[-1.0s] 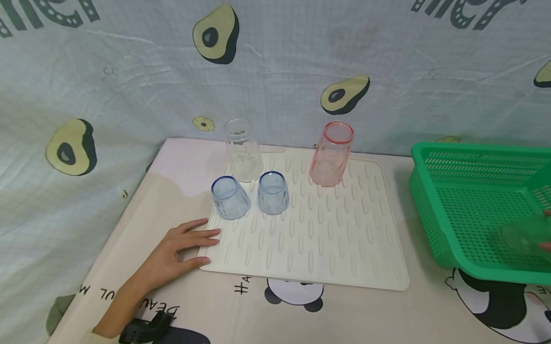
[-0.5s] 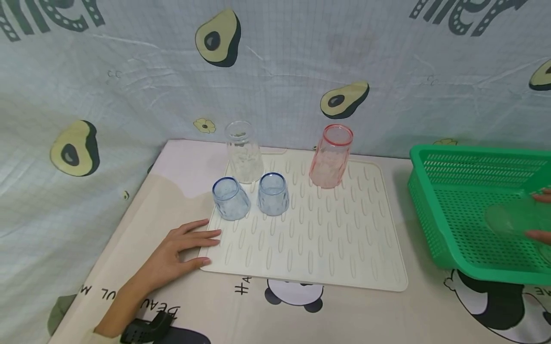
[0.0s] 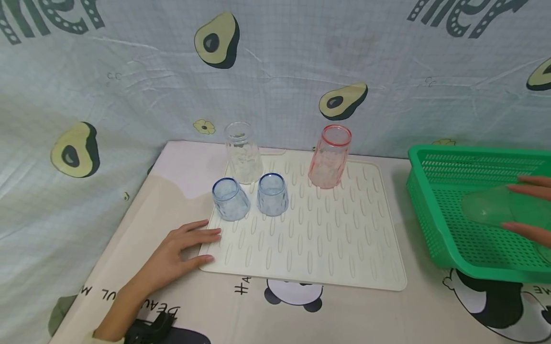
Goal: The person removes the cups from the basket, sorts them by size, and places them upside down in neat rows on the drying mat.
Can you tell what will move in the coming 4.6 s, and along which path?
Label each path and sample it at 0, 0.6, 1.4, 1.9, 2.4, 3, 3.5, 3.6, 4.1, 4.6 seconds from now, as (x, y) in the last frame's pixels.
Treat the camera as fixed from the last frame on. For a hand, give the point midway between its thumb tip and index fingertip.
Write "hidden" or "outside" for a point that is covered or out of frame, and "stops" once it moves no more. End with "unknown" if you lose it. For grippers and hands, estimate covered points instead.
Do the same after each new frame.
small green glass: hidden (469, 201) (434, 195) (388, 211) (355, 222) (336, 227) (333, 224) (335, 224) (329, 224) (320, 230)
left hand: (214, 250) (224, 247) (279, 241) (300, 229) (309, 222) (316, 224) (310, 223) stops

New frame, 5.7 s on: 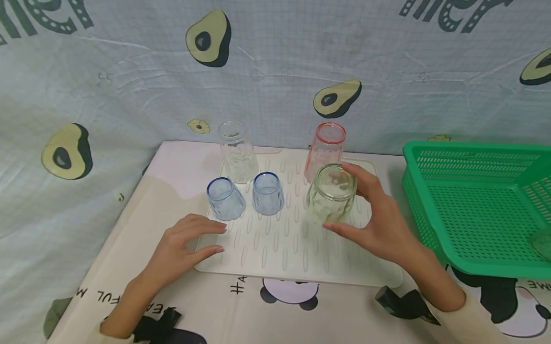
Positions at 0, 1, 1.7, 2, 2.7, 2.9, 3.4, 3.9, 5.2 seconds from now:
small green glass: (331, 193) (321, 186) (313, 192) (313, 194) (313, 198) stops
left hand: (221, 242) (203, 247) stops
right hand: (330, 198) (321, 186) (312, 193) (312, 194) (311, 199) (311, 198) (310, 199) (311, 199) (335, 180)

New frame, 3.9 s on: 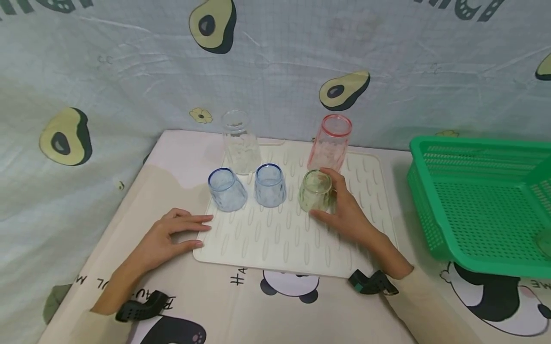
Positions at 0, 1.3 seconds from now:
right hand: (313, 192) (339, 173)

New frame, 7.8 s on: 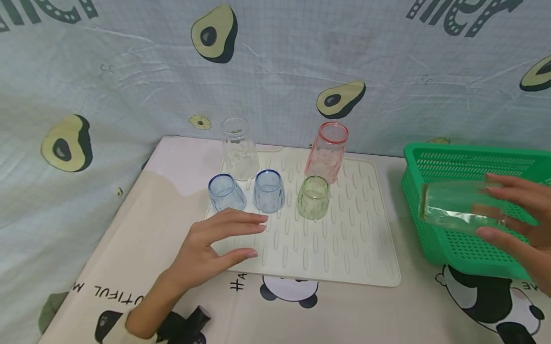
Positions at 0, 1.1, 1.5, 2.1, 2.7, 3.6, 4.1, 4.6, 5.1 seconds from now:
small green glass: (461, 206) (336, 237) (332, 239) (321, 247) (341, 228) (372, 190) (365, 194) (356, 200) (354, 202)
left hand: (257, 242) (306, 240) (305, 241) (313, 246) (282, 236) (207, 237) (207, 244) stops
right hand: (477, 203) (350, 243) (343, 236) (317, 256) (337, 235) (373, 193) (367, 194) (356, 201) (356, 201)

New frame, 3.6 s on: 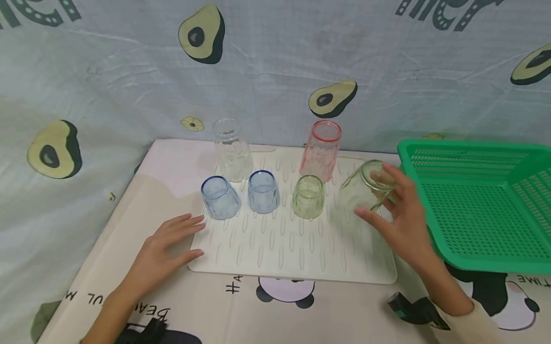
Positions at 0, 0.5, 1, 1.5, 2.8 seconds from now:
small green glass: (366, 188) (359, 192) (351, 199) stops
right hand: (367, 191) (361, 192) (351, 199) stops

